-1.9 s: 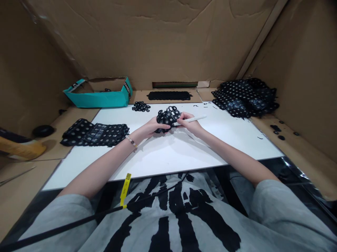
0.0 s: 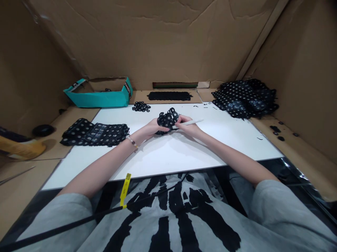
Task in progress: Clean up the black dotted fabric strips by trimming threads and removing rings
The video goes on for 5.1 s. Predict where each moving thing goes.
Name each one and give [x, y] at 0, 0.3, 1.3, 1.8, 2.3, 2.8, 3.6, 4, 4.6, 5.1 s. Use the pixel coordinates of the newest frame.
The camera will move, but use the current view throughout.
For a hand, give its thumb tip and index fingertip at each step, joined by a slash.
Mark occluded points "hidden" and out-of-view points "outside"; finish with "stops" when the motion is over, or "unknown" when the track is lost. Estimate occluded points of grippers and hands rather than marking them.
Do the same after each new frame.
white pen-shaped craft knife: [188, 123] [185, 125] [188, 121] [187, 123] [185, 124] [194, 116] [186, 123] [186, 124] [186, 125] [183, 127]
right hand: [176, 124]/[180, 125] [175, 124]/[178, 127] [175, 121]/[179, 123] [175, 124]/[179, 126] [175, 123]/[179, 126] [184, 117]/[187, 119] [174, 125]/[177, 127] stops

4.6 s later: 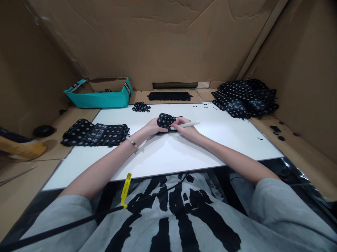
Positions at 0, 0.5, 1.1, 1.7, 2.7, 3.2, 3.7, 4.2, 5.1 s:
left hand: [170, 131]/[169, 122] [170, 131]/[169, 126] [169, 133]/[169, 123] [171, 132]/[171, 124] [169, 131]/[167, 127] [169, 132]/[168, 127] [166, 133]/[167, 121] [169, 132]/[168, 114] [171, 129]/[168, 123]

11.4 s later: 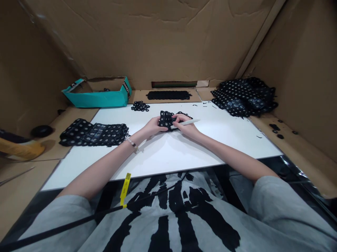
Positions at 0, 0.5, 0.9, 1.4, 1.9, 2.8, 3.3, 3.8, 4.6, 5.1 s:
black perforated strip of rings: [167, 120] [168, 120] [168, 120] [167, 120] [168, 120] [168, 120] [166, 122] [153, 127] [152, 128] [156, 129]
white pen-shaped craft knife: [186, 122] [183, 125] [182, 125] [183, 125] [186, 123] [182, 127] [185, 123] [190, 114] [194, 113] [194, 113]
left hand: [170, 129]/[169, 120] [170, 129]/[167, 125] [170, 129]/[168, 125] [168, 131]/[167, 126] [170, 131]/[169, 125] [169, 132]/[169, 126] [165, 131]/[162, 126] [120, 120]/[119, 110] [173, 123]/[173, 118] [168, 119]/[167, 119]
right hand: [174, 123]/[178, 126] [172, 124]/[176, 128] [172, 124]/[175, 127] [172, 124]/[175, 127] [173, 123]/[177, 127] [171, 126]/[174, 129] [173, 122]/[173, 123] [191, 117]/[189, 108] [173, 119]/[174, 121] [171, 124]/[174, 122]

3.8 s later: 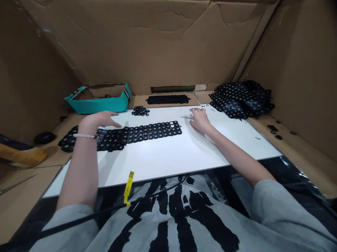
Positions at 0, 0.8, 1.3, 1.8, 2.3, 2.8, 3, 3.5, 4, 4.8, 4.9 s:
left hand: [121, 125]/[120, 115] [173, 127]/[173, 122] [168, 123]/[167, 122] [162, 123]/[160, 122] [140, 116]/[141, 115] [169, 126]/[168, 122] [172, 127]/[170, 124] [166, 121]/[166, 122] [143, 117]/[143, 113] [170, 129]/[168, 125] [170, 129]/[168, 125]
right hand: [190, 121]/[188, 112] [173, 123]/[174, 125] [171, 127]/[174, 126] [168, 126]/[173, 125] [171, 126]/[174, 126] [173, 126]/[174, 125] [171, 126]/[171, 127] [169, 125]/[172, 127] [171, 127]/[174, 125] [170, 128]/[170, 126] [171, 127]/[170, 127]

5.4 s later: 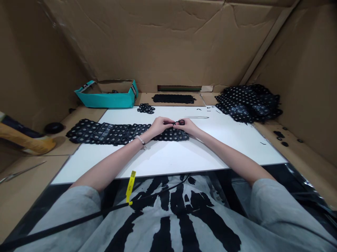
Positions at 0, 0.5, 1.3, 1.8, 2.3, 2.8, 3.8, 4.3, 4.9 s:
left hand: [173, 125]/[175, 124] [147, 111]/[147, 108] [175, 130]/[171, 126] [174, 130]/[170, 132] [154, 115]/[152, 107] [171, 123]/[171, 123] [158, 115]/[158, 112] [167, 125]/[166, 127] [168, 126]/[167, 123]

